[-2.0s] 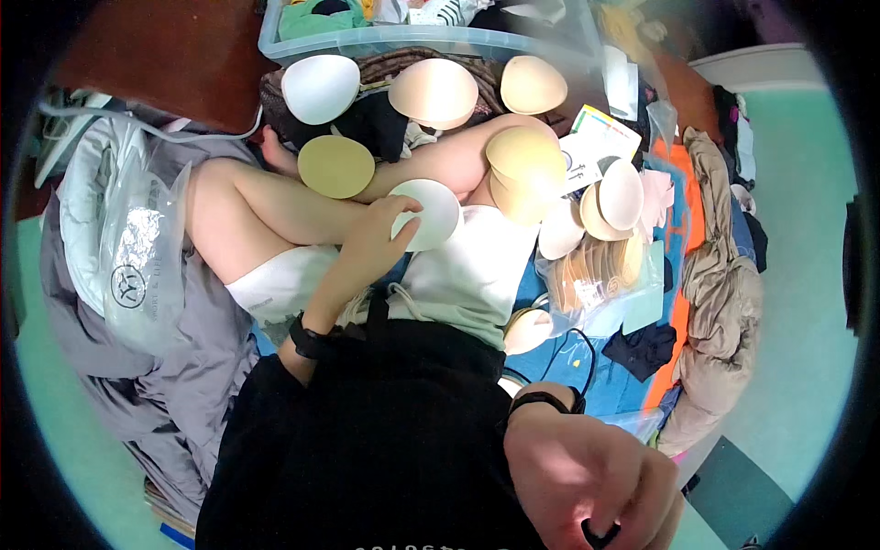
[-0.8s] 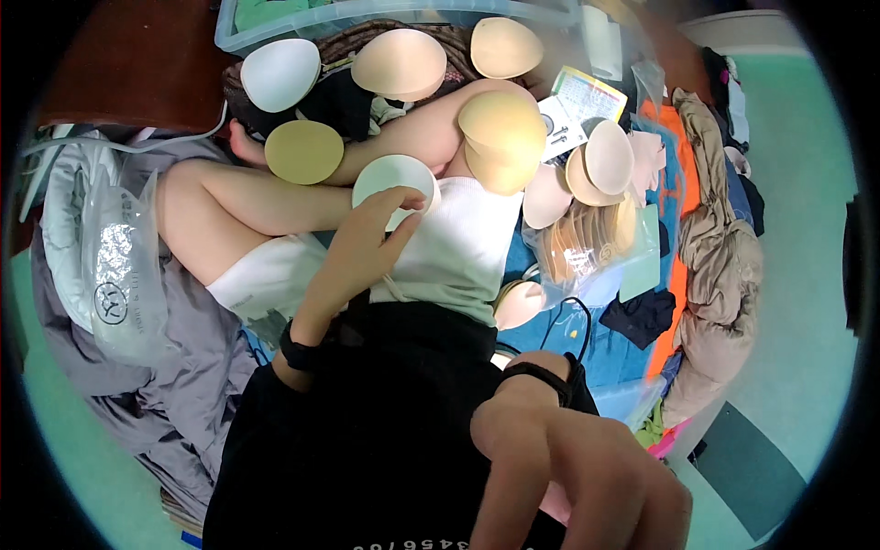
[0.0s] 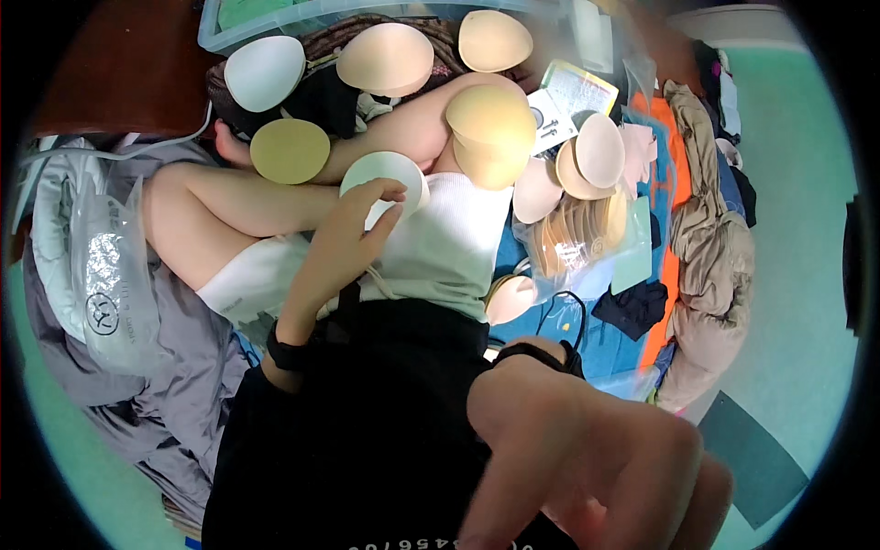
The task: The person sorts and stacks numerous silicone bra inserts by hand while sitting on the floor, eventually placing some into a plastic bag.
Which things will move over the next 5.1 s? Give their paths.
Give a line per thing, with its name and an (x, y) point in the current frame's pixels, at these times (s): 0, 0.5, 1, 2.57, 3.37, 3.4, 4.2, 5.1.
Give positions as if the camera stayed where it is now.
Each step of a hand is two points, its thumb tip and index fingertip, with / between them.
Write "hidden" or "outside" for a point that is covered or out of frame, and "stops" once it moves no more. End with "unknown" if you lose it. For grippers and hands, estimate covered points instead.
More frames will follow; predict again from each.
pale pink bra insert: (512, 300) (512, 300) (512, 300) (500, 230) (427, 238) (426, 239) (474, 220) (494, 280)
beige oval bra insert: hidden hidden hidden (460, 211) (391, 211) (390, 212) (411, 217) (399, 243)
left hand: (401, 212)/(402, 194) (390, 200)/(390, 184) (360, 187)/(350, 166) (361, 184)/(351, 167) (409, 212)/(418, 198) (410, 216)/(417, 198) (375, 213)/(387, 200) (367, 240)/(365, 218)
right hand: outside outside (558, 160)/(552, 168) (505, 211)/(518, 190) (448, 216)/(451, 185) (447, 216)/(451, 184) (513, 217)/(505, 203) (533, 248)/(540, 233)

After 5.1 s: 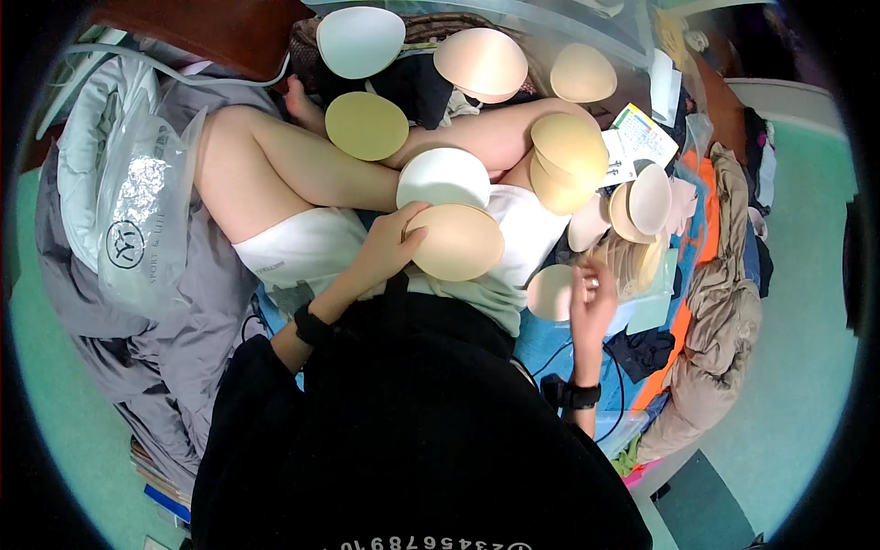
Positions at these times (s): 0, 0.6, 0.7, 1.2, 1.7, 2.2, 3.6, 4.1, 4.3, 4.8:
white bra insert: (443, 180) (452, 188) (451, 186) (425, 166) hidden hidden (452, 201) stops
beige oval bra insert: (455, 242) (573, 204) (568, 200) (487, 188) (482, 188) (473, 196) (605, 206) (554, 191) (556, 191) (500, 187)
peach-beige oval bra insert: hidden (536, 194) (531, 191) hidden hidden hidden (499, 184) (477, 152) (476, 151) (498, 157)
left hand: (425, 232)/(427, 210) (424, 180)/(412, 164) (427, 177)/(415, 163) (419, 162)/(417, 158) (445, 171)/(446, 160) (418, 152)/(473, 161) (469, 182)/(469, 187) (453, 157)/(455, 154) (452, 158)/(453, 153) (465, 200)/(470, 187)
right hand: (576, 275)/(585, 262) (590, 213)/(599, 200) (583, 210)/(589, 199) (525, 183)/(515, 178) (520, 189)/(519, 175) (508, 205)/(499, 189) (603, 223)/(594, 220) (597, 213)/(599, 207) (597, 215)/(603, 211) (535, 197)/(546, 186)

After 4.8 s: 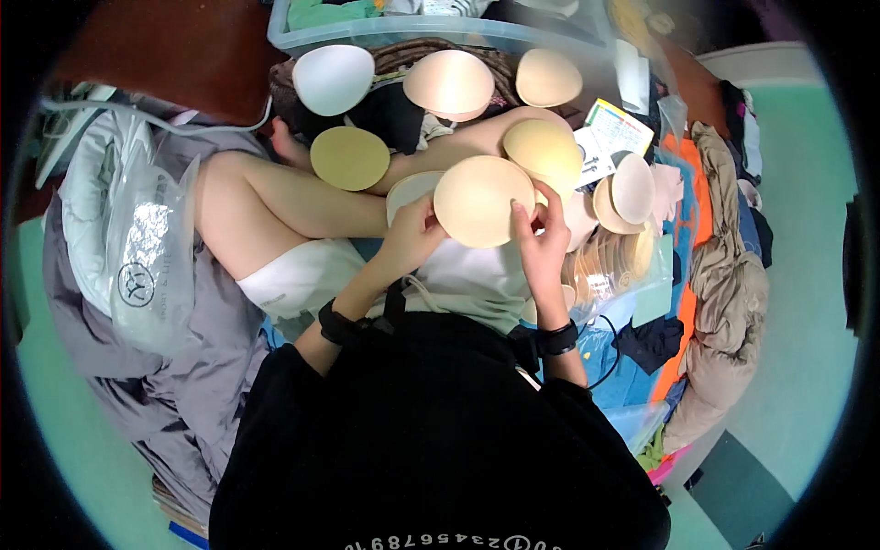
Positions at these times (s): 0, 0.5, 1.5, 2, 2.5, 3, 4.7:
white bra insert: (410, 195) (425, 204) (410, 233) (386, 226) (420, 224) (401, 222) (403, 202)
beige oval bra insert: (484, 201) (505, 211) (425, 202) (413, 213) (437, 178) hidden hidden
peach-beige oval bra insert: (479, 172) (498, 175) (438, 181) (403, 185) hidden hidden hidden
cream round bra insert: (633, 188) (633, 188) (633, 188) (633, 188) (633, 188) (633, 188) (393, 253)
left hand: (452, 217)/(456, 205) (391, 199)/(388, 185) (398, 208)/(396, 183) (390, 200)/(387, 180) (405, 201)/(385, 174) (396, 210)/(384, 193) (400, 242)/(396, 224)
right hand: (518, 205)/(528, 194) (530, 216)/(534, 217) (442, 236)/(456, 224) (407, 261)/(435, 206) (436, 235)/(457, 193) (444, 244)/(453, 204) (558, 239)/(562, 230)

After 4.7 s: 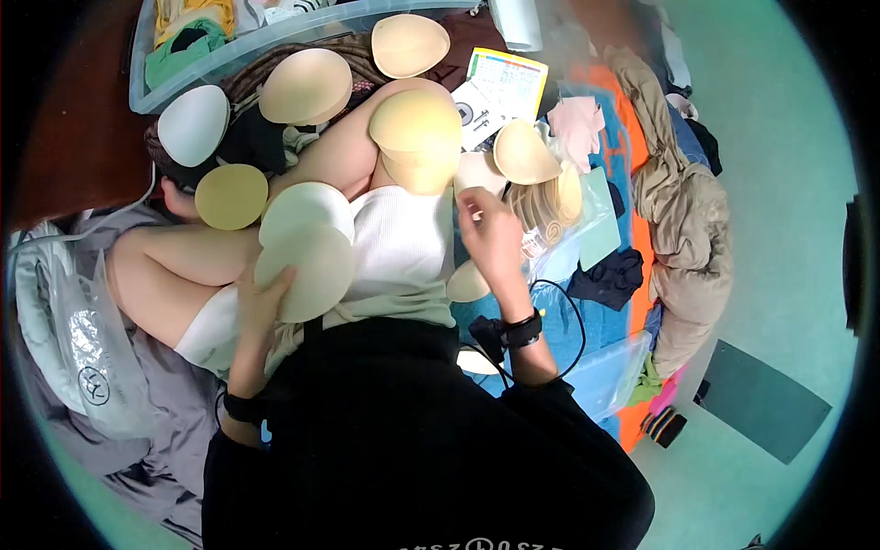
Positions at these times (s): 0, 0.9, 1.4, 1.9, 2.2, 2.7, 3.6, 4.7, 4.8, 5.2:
cream round bra insert: (305, 272) (379, 178) (363, 173) (379, 129) (370, 134) (371, 142) (418, 177) hidden hidden hidden
cream round bra insert: (478, 176) (533, 150) (400, 176) (480, 90) (423, 116) (408, 174) (397, 232) (308, 235) (316, 262) (307, 283)
left hand: (294, 266)/(289, 248) (308, 191)/(312, 169) (288, 182)/(309, 161) (316, 192)/(282, 155) (329, 195)/(290, 158) (318, 185)/(315, 158) (374, 235)/(358, 206) (300, 234)/(280, 209) (304, 265)/(287, 231) (302, 289)/(281, 264)
right hand: (458, 210)/(461, 200) (540, 223)/(541, 199) (463, 201)/(447, 172) (492, 180)/(510, 142) (475, 187)/(481, 151) (458, 160)/(452, 126) (416, 203)/(431, 170) (329, 228)/(339, 188) (324, 253)/(326, 211) (316, 278)/(306, 244)

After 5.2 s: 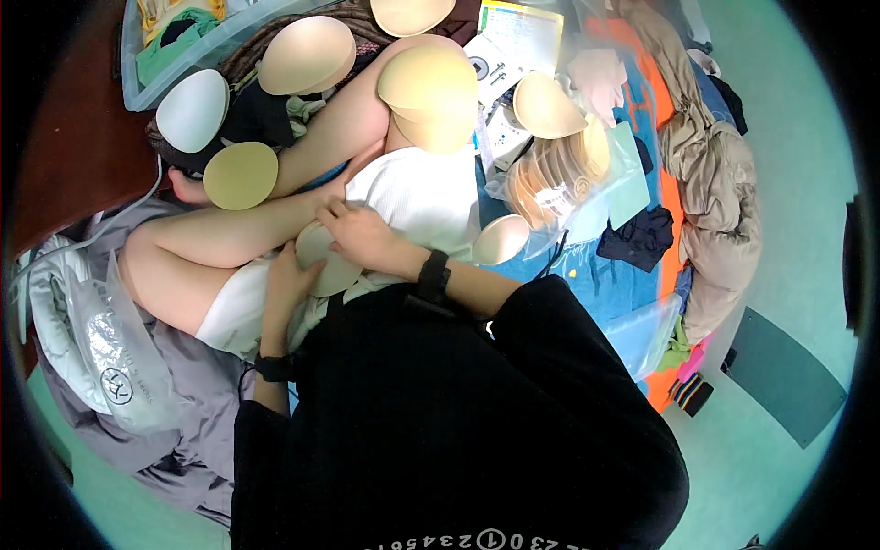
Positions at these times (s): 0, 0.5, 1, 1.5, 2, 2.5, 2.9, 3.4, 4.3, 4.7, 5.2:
pale pink bra insert: (499, 239) (498, 242) (413, 183) (365, 173) (364, 204) (340, 207) (345, 205) (326, 203) (312, 211) (316, 200) (377, 120)
pale yellow bra insert: (426, 77) (426, 77) (426, 77) (426, 77) (426, 77) (415, 80) (490, 59) (439, 95) (430, 88) (416, 88) (416, 88)
left hand: (323, 261)/(300, 239) (310, 231)/(294, 210) (397, 208)/(402, 179) (353, 185)/(361, 161) (354, 205)/(356, 191) (327, 208)/(330, 202) (331, 209)/(334, 204) (312, 208)/(318, 203) (311, 218)/(311, 211) (314, 208)/(331, 194) (211, 187)/(197, 182)
right hand: (336, 249)/(323, 215) (509, 219)/(501, 205) (426, 144)/(428, 137) (393, 143)/(393, 138) (398, 145)/(401, 133) (403, 117)/(426, 54) (488, 73)/(500, 56) (482, 125)/(472, 72) (430, 121)/(445, 70) (347, 208)/(356, 175) (419, 119)/(430, 95)

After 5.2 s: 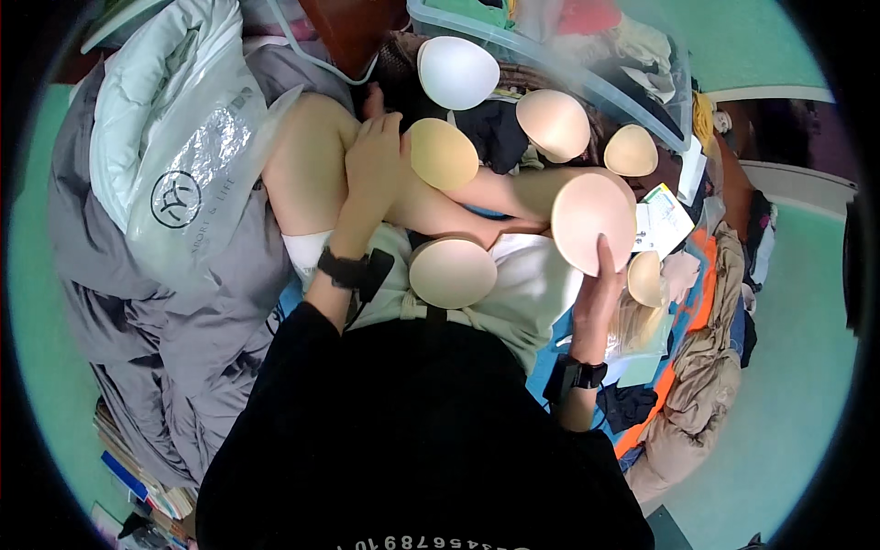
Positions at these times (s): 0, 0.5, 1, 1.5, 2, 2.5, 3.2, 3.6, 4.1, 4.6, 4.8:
pale pink bra insert: (594, 224) (608, 231) (606, 245) (471, 230) (493, 211) stops
cream round bra insert: (452, 272) (452, 272) (452, 272) (452, 272) (452, 272) (433, 260) (445, 270) (447, 269) (464, 252) (456, 246) (429, 251)
mustard yellow oval bra insert: (441, 154) (482, 159) (556, 163) (521, 184) (499, 239) (612, 258) (611, 255) (561, 250) (446, 288) (472, 283) (456, 274)
left hand: (409, 136)/(401, 119) (454, 154)/(441, 147) (519, 169)/(502, 156) (487, 174)/(473, 162) (476, 221)/(472, 215) (423, 263)/(423, 233) (438, 273)/(417, 235) (451, 264)/(445, 240) (433, 262)/(437, 251) (450, 263)/(447, 245) (431, 267)/(427, 238)
right hand: (604, 239)/(608, 225) (617, 248)/(622, 235) (622, 261)/(622, 246) (510, 230)/(516, 221) (530, 241)/(542, 223) (624, 272)/(626, 261) (623, 271)/(625, 262) (578, 264)/(581, 254) (469, 283)/(474, 271) (495, 284)/(499, 272) (557, 277)/(558, 272)

